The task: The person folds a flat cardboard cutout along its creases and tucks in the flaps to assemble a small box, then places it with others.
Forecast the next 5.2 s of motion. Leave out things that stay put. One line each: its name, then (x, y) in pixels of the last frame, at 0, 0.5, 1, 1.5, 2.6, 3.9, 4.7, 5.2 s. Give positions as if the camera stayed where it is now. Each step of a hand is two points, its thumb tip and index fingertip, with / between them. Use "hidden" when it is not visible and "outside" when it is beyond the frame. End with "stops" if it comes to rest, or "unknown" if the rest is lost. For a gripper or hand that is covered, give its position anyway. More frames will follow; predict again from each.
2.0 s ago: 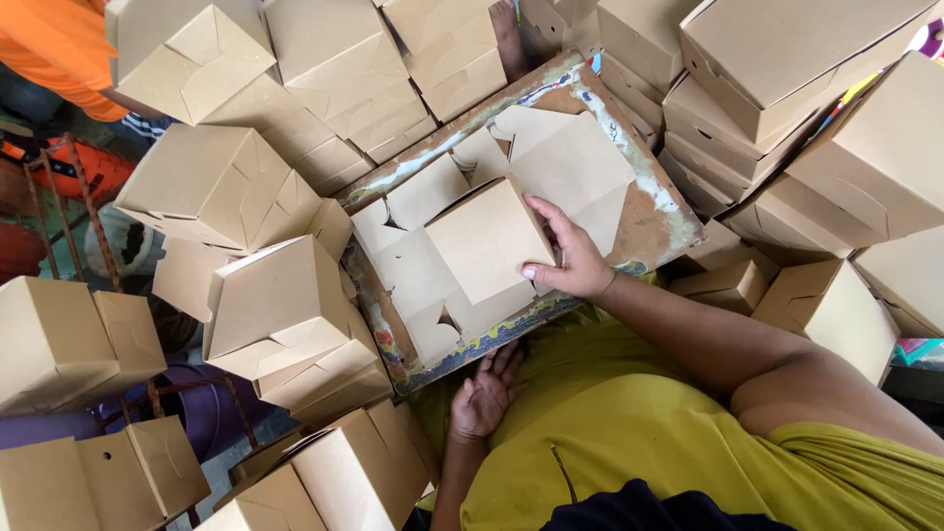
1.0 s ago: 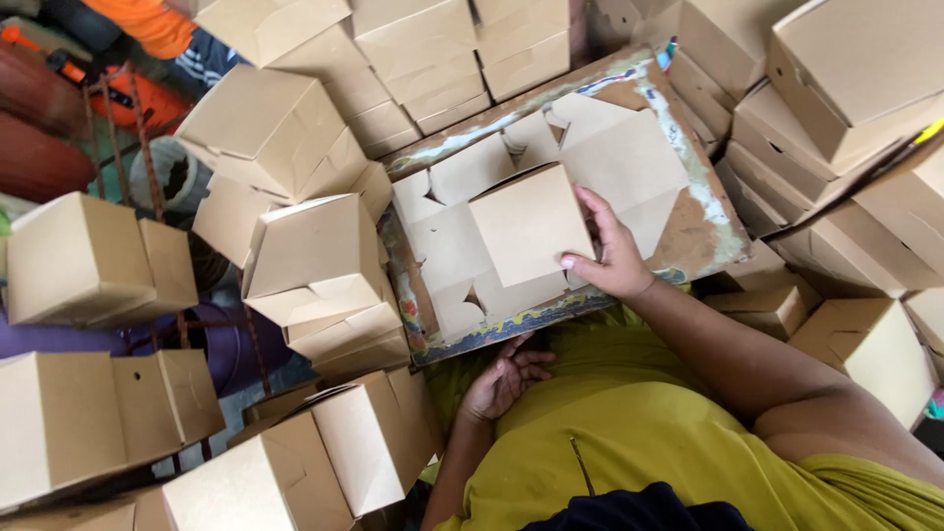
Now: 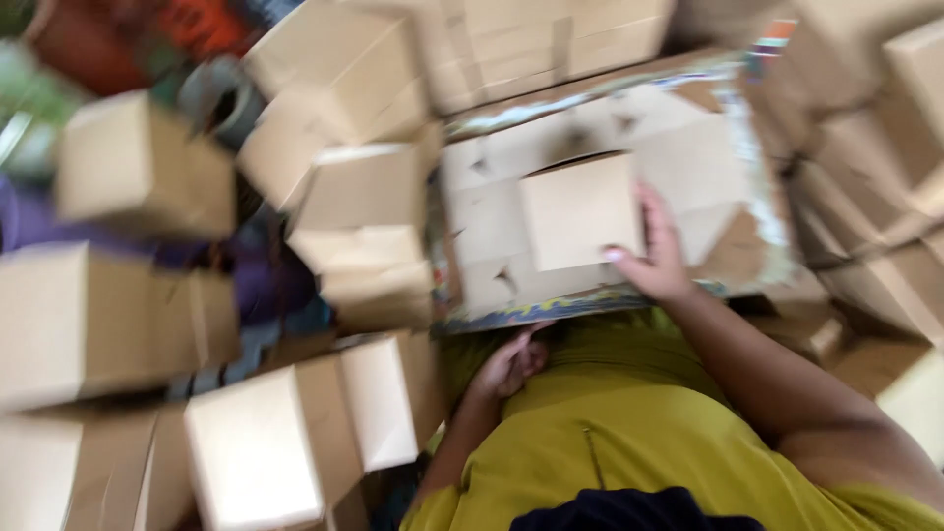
small assembled brown cardboard box: (581, 211) (581, 185) (583, 194) (580, 191) (572, 185) outside (915, 454) (899, 451)
left hand: (527, 335)/(545, 317) (510, 308)/(512, 343) (501, 314)/(521, 308) (503, 313)/(521, 305) (504, 309)/(532, 303) (519, 318)/(544, 312) (516, 314)/(540, 306) (514, 313)/(538, 303)
right hand: (618, 250)/(643, 184) (586, 225)/(617, 155) (582, 238)/(614, 167) (582, 233)/(614, 165) (579, 225)/(606, 160) outside/(917, 333) outside/(913, 364) unknown

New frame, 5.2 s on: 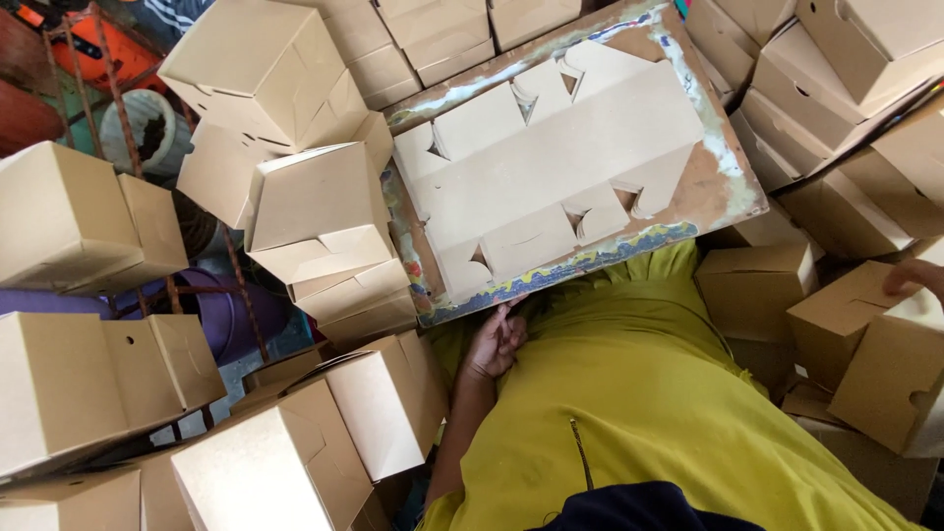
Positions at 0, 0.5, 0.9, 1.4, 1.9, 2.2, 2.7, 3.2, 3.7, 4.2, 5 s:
small assembled brown cardboard box: (886, 373) (867, 377) (867, 377) hidden hidden hidden hidden hidden hidden hidden hidden
left hand: (501, 304)/(523, 290) (532, 319)/(544, 314) (523, 316)/(516, 326) (503, 279)/(466, 258) (487, 276)/(468, 258) stops

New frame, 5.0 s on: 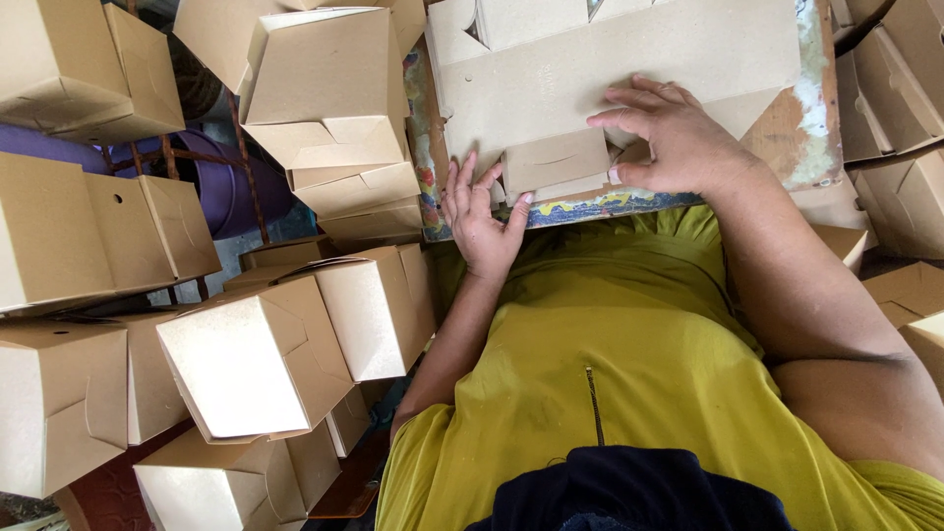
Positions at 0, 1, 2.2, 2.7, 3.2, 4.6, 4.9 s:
right hand: (620, 176)/(590, 124) (605, 179)/(580, 123) (568, 189)/(559, 154) (587, 174)/(574, 135) (582, 171)/(562, 130) (755, 51)/(776, 15) (738, 51)/(758, 25)

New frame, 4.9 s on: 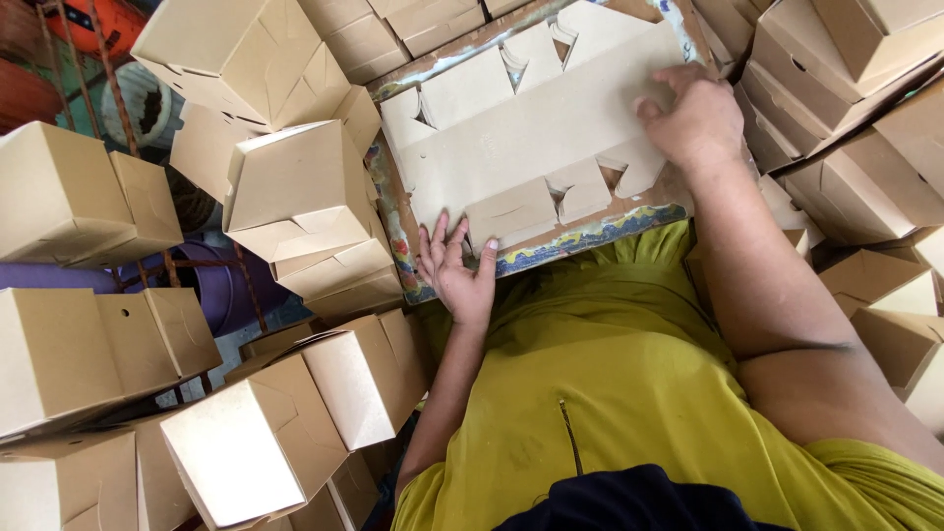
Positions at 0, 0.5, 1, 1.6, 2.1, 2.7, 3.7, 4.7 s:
die-cut cardboard box blank: (534, 136) (542, 128) (559, 108) (552, 114) (553, 105) (552, 101) (546, 95) (538, 91)
left hand: (494, 241)/(466, 223) (494, 240)/(468, 223) (486, 243)/(456, 218) (493, 214)/(493, 218) (499, 170)/(497, 172) (500, 181)/(479, 161) (486, 180)/(478, 178) (489, 180)/(480, 182)
right hand: (643, 103)/(656, 81) (660, 89)/(668, 87) (695, 65)/outside (658, 130)/(678, 12) (637, 139)/(612, 120) (606, 130)/(597, 121) (582, 131)/(571, 93) (563, 125)/(560, 125)

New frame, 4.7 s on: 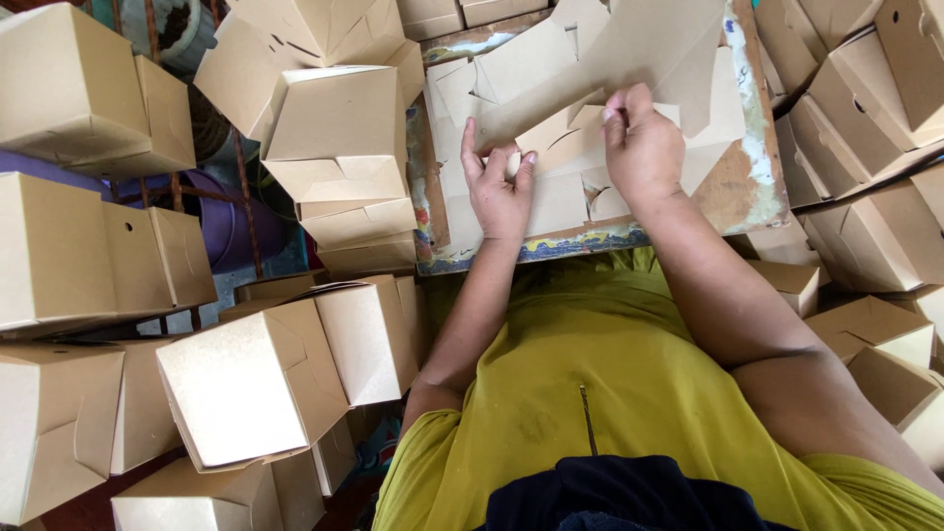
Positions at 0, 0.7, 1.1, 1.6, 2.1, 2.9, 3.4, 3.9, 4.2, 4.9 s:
die-cut cardboard box blank: (602, 71) (607, 63) (598, 62) (597, 65) (601, 69) (595, 89) stops
left hand: (531, 153)/(522, 154) (532, 163)/(520, 157) (539, 164)/(526, 161) (539, 165)/(530, 161) (540, 165)/(529, 163) (544, 163)/(533, 162) (542, 166)/(532, 175) (543, 165)/(532, 176) (539, 166)/(530, 181) (550, 169)/(533, 151)
right hand: (618, 112)/(616, 110) (603, 113)/(602, 110) (607, 112)/(596, 105) (600, 126)/(594, 125) (591, 139)/(587, 131) (592, 145)/(583, 143) (587, 154)/(572, 156) (584, 159)/(582, 154) (589, 157)/(585, 150) (598, 148)/(592, 142)

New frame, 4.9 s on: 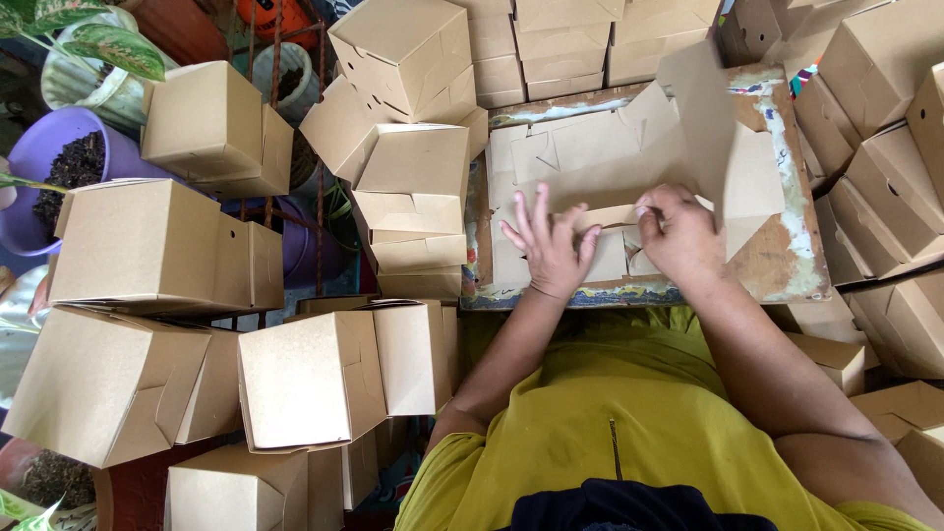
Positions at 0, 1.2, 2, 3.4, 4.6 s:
die-cut cardboard box blank: (646, 162) (650, 164) (641, 160) (635, 172) (614, 166)
left hand: (599, 226)/(584, 209) (597, 230)/(587, 223) (594, 224)/(576, 198) (578, 227)/(581, 227) (586, 225)/(575, 225)
right hand: (645, 212)/(640, 206) (648, 211)/(643, 210) (631, 215)/(629, 204) (622, 216)/(619, 211) (617, 224)/(608, 193)

